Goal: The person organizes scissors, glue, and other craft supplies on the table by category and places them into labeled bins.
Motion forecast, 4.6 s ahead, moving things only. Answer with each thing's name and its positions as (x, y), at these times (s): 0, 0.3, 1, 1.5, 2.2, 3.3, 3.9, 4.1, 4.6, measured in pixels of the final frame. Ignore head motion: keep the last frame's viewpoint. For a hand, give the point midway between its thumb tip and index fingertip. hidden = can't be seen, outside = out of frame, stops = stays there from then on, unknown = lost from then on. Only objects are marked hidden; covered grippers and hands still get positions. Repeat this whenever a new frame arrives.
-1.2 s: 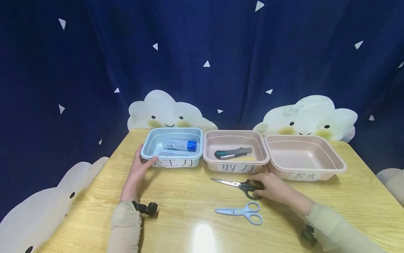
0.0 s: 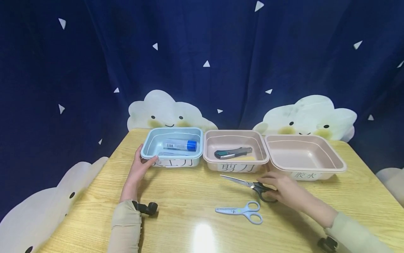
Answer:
black-handled scissors: (254, 186) (267, 179) (291, 156) (296, 150) (300, 152) (299, 160) stops
right hand: (262, 186) (274, 181) (302, 159) (307, 152) (310, 154) (307, 152) (300, 154) (297, 155) (281, 173)

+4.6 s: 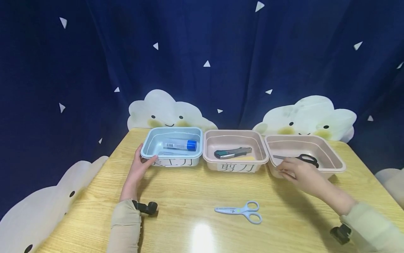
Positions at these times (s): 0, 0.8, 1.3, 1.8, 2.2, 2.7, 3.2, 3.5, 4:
light blue scissors: (241, 211) (241, 211) (242, 211) (246, 209) (254, 198) (265, 183) (276, 166) (281, 162) (293, 154)
right hand: (280, 173) (247, 209) (246, 214) (249, 212) (258, 200) (271, 185) (280, 169) (287, 165) (298, 157)

